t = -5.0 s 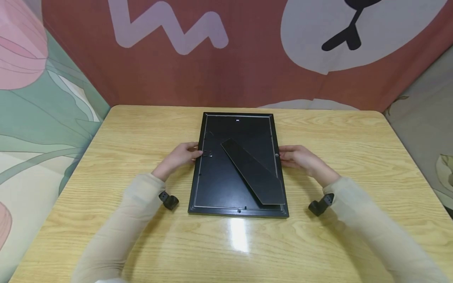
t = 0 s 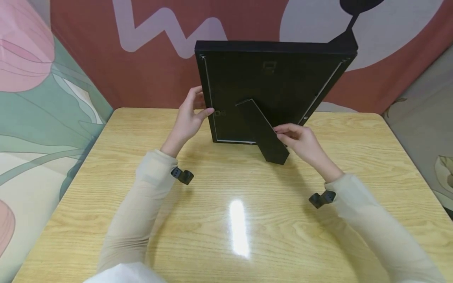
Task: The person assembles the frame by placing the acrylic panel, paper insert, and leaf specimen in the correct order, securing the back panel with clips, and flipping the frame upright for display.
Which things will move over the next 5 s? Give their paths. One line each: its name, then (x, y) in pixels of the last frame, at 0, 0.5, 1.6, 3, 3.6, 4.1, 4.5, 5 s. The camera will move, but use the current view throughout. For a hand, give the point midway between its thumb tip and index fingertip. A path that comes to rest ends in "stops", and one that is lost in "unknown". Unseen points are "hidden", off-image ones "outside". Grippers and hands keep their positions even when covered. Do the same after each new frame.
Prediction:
black picture frame with stand: hidden (265, 102) (265, 114) (268, 127) (269, 128) (267, 128) (257, 128) (254, 127)

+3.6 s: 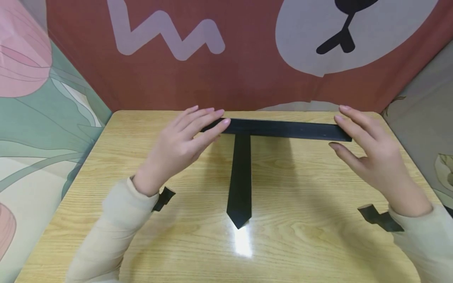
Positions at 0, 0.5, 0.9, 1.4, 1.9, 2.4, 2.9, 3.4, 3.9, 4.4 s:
black picture frame with stand: (263, 129) (261, 130) (251, 129) (248, 128) (249, 129) (240, 127) (236, 126) stops
left hand: (222, 126) (216, 122) (198, 113) (213, 118) (228, 122) (217, 118) (208, 116) (251, 145) (267, 152) (258, 148)
right hand: (338, 129) (326, 136) (302, 145) (311, 143) (312, 143) (296, 149) (285, 153) (290, 151) (289, 151) (287, 158)

